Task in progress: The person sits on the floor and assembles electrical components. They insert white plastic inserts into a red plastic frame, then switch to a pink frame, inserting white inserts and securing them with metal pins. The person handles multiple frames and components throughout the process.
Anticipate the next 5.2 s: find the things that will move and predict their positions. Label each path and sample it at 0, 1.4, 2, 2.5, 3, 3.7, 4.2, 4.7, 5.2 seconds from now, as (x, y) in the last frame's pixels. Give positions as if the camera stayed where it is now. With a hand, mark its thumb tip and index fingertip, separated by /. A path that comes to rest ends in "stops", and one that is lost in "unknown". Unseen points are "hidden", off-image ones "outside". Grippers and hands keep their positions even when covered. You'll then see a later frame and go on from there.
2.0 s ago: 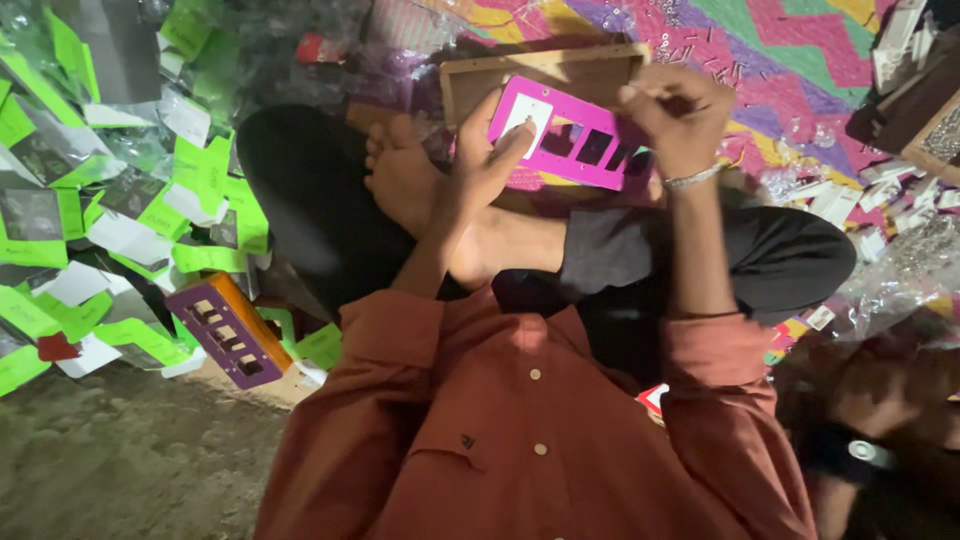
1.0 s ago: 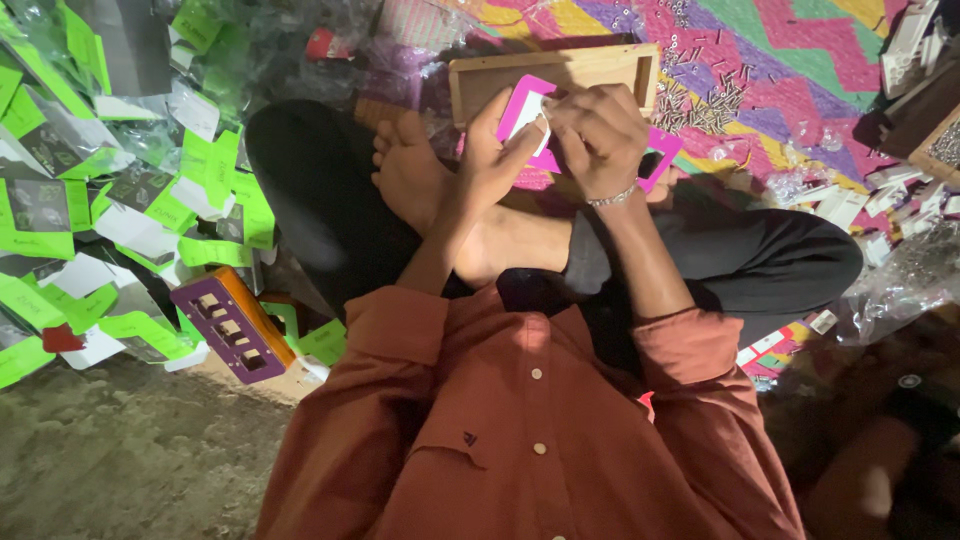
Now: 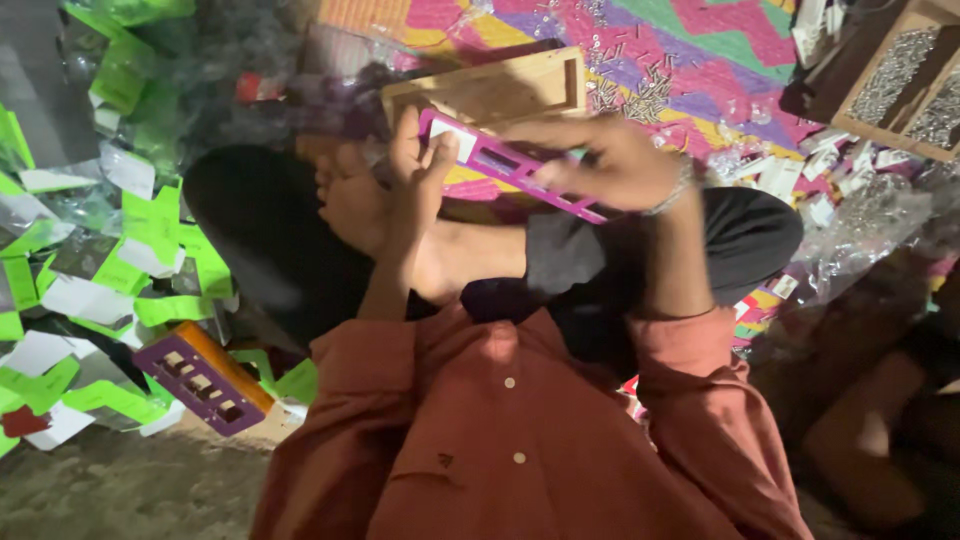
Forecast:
pink switchboard frame with white socket insert: (513, 165) (504, 251) (524, 249) (530, 246) (531, 252) (533, 259) (543, 260) (531, 260) (546, 265)
left hand: (445, 137)/(430, 120) (481, 154)/(493, 127) (491, 155)/(496, 117) (493, 159)/(496, 120) (495, 161)/(502, 122) (502, 171)/(504, 126) (506, 172)/(498, 122) (506, 179)/(505, 129) (506, 169)/(497, 126)
right hand: (553, 161)/(538, 132) (588, 53)/(585, 40) (516, 151)/(514, 134) (511, 156)/(507, 142) (516, 165)/(515, 150) (520, 169)/(517, 156) (525, 150)/(525, 161) stops

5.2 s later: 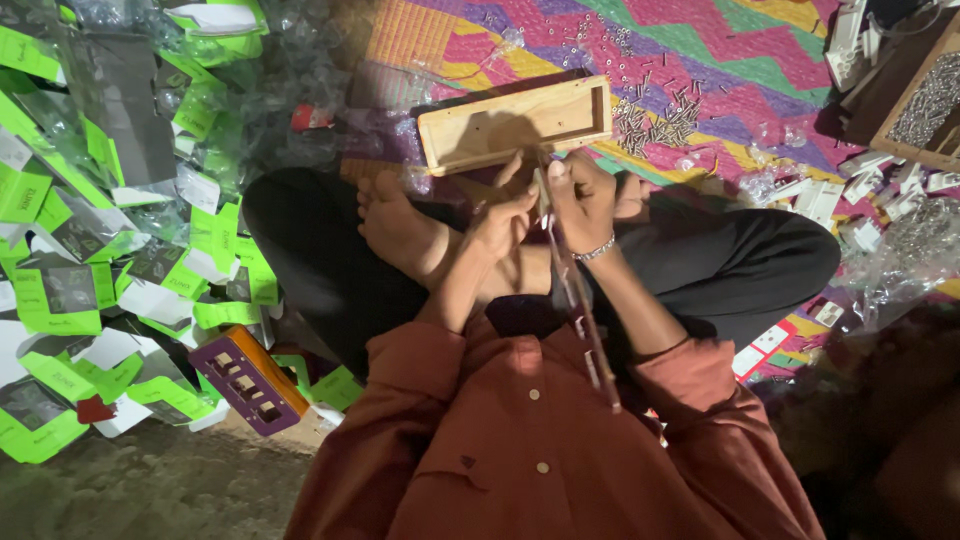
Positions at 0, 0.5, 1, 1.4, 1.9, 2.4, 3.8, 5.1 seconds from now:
pink switchboard frame with white socket insert: (573, 282) (571, 281) (561, 274) (560, 273) (547, 268) (547, 269) (567, 272) (557, 66)
left hand: (535, 190)/(527, 149) (524, 189)/(515, 148) (515, 190)/(511, 151) (510, 189)/(506, 151) (513, 181)/(510, 148) (514, 180)/(514, 149) (518, 186)/(513, 146) (548, 180)/(532, 148)
right hand: (554, 171)/(552, 184) (552, 176)/(550, 180) (541, 164)/(539, 176) (539, 169)/(537, 175) (537, 175)/(537, 177) (536, 172)/(534, 176) (538, 165)/(528, 171) (561, 162)/(558, 152)

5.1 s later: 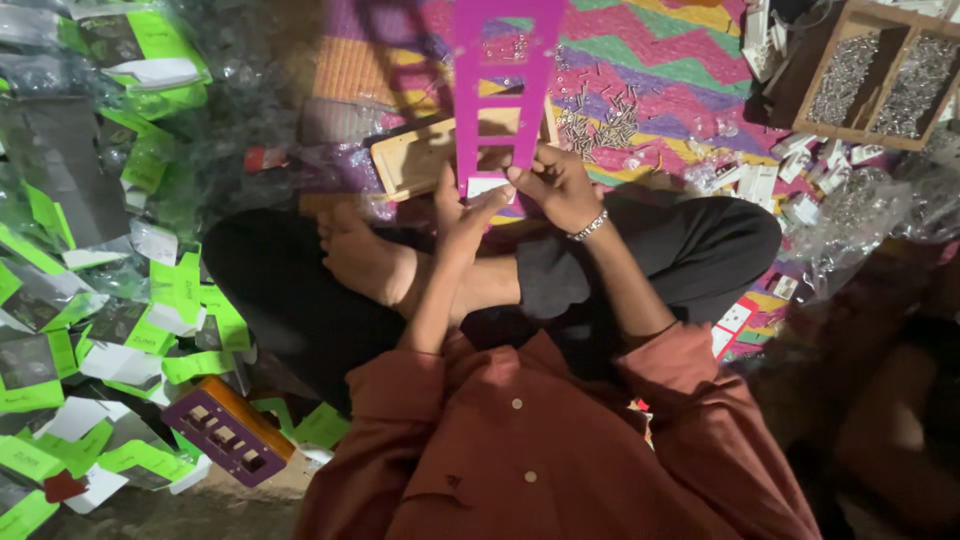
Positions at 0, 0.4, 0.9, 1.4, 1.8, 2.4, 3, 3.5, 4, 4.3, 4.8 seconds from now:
pink switchboard frame with white socket insert: (501, 83) (474, 100) (481, 104) (480, 105) (479, 107) (478, 105) (474, 106) (479, 105) (487, 106) (481, 101) (448, 100)
small metal screw: hidden hidden hidden hidden hidden (614, 110) (515, 179) (513, 179) hidden hidden hidden
left hand: (507, 191)/(488, 161) (501, 182)/(491, 162) (503, 184)/(494, 166) (503, 188)/(490, 166) (503, 189)/(490, 167) (505, 187)/(490, 166) (503, 186)/(487, 165) (507, 192)/(488, 165) (503, 194)/(491, 167) (504, 180)/(482, 155) (480, 182)/(471, 160)
right hand: (517, 172)/(512, 163) (607, 97)/(605, 86) (579, 102)/(572, 84) (593, 102)/(592, 90) (570, 107)/(566, 96) (590, 105)/(588, 101) (517, 177)/(522, 178) (517, 185)/(520, 174) (513, 192)/(533, 149) (509, 188)/(526, 149) (576, 139)/(587, 151)

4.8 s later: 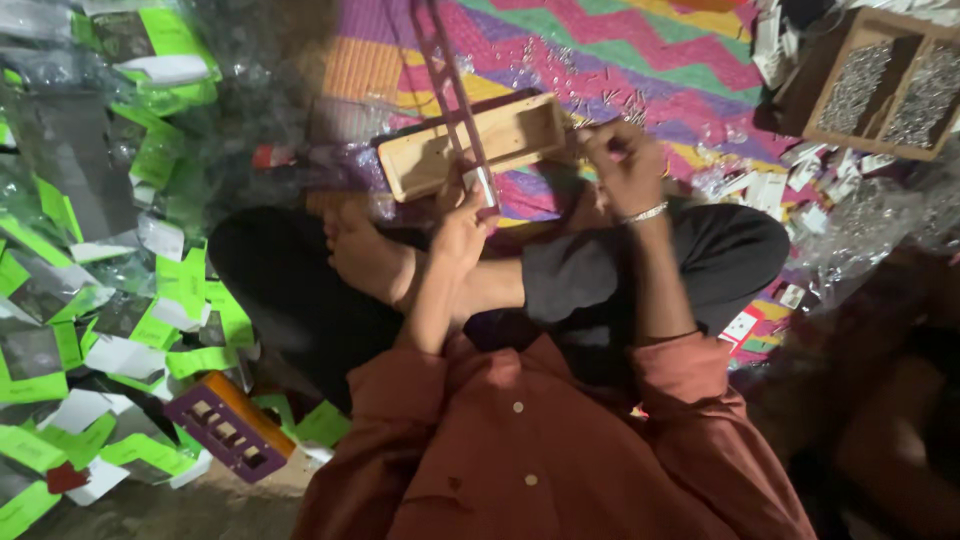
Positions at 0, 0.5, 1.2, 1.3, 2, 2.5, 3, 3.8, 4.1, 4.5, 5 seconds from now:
left hand: (483, 184)/(475, 162) (473, 196)/(476, 156) (471, 200)/(482, 145) (472, 200)/(481, 145) (476, 191)/(483, 147) (480, 191)/(487, 171) (466, 193)/(472, 157) (472, 190)/(474, 141) (471, 190)/(477, 139) (469, 185)/(477, 159) (469, 185)/(478, 160)
right hand: (580, 143)/(591, 155) (564, 97)/(575, 89) (561, 94)/(573, 82) (561, 91)/(574, 83) (560, 114)/(559, 109) (496, 179)/(492, 169) (489, 193)/(482, 175) (494, 191)/(488, 175) (496, 190)/(490, 174) (497, 188)/(493, 176) (493, 180)/(491, 175)

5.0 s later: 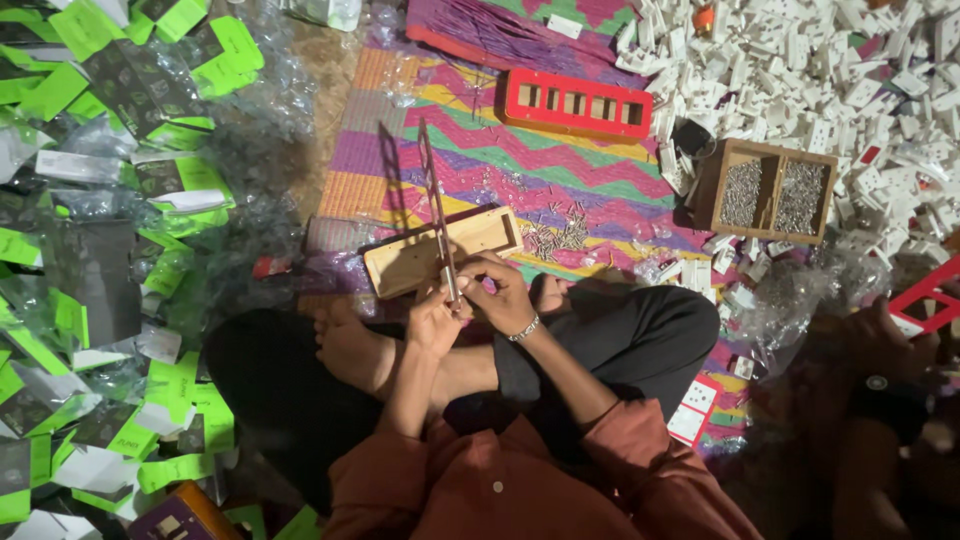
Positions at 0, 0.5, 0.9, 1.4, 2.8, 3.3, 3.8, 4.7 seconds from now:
pink switchboard frame with white socket insert: (439, 214) (441, 221) (444, 221) (454, 209) (477, 233) (475, 224) (477, 213) (484, 222)
left hand: (443, 288)/(450, 266) (440, 285)/(447, 275) (440, 280)/(452, 276) (460, 275)/(447, 250) (466, 284)/(457, 268) (463, 286)/(456, 271) (456, 289)/(451, 274) (474, 287)/(464, 271)
right hand: (462, 281)/(461, 277) (460, 281)/(462, 273) (459, 281)/(460, 279) (480, 270)/(480, 267) (475, 278)/(475, 268) (472, 277)/(473, 271) (464, 274)/(470, 270) (482, 262)/(483, 266)

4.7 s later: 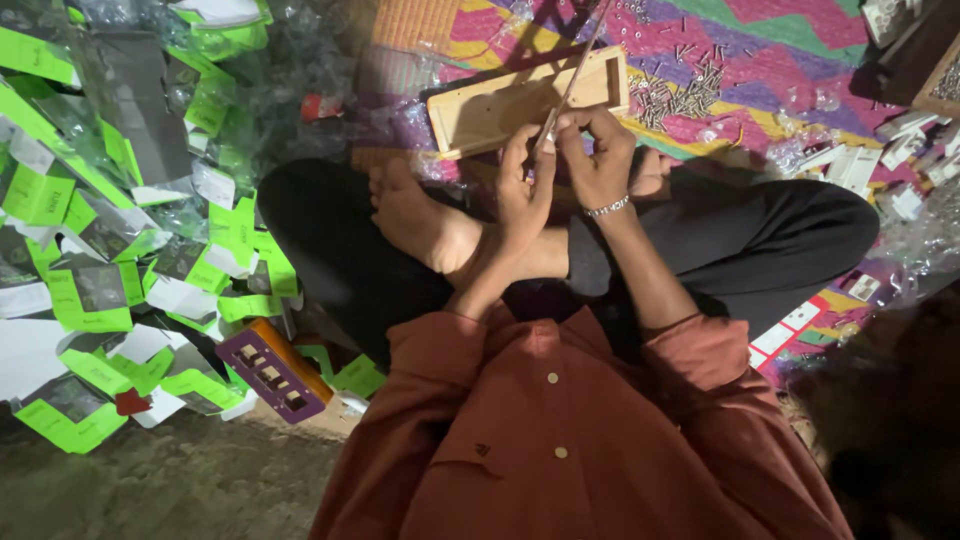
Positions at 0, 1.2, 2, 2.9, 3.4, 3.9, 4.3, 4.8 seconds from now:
pink switchboard frame with white socket insert: (579, 63) (569, 71) (579, 56) (604, 91) (596, 112) (612, 148) (583, 169) (591, 180)
left hand: (551, 151)/(542, 129) (534, 150)/(528, 130) (534, 144)/(532, 128) (500, 124)/(515, 108) (509, 127)/(500, 111) (518, 138)/(526, 117) (523, 142)/(539, 131) (531, 147)/(545, 119)
right hand: (567, 119)/(567, 125) (542, 139)/(549, 131) (545, 134)/(550, 130) (778, 84)/(722, 73) (741, 80)/(709, 72) (713, 79)/(674, 98) (562, 151)/(549, 146) (578, 167)/(566, 160)

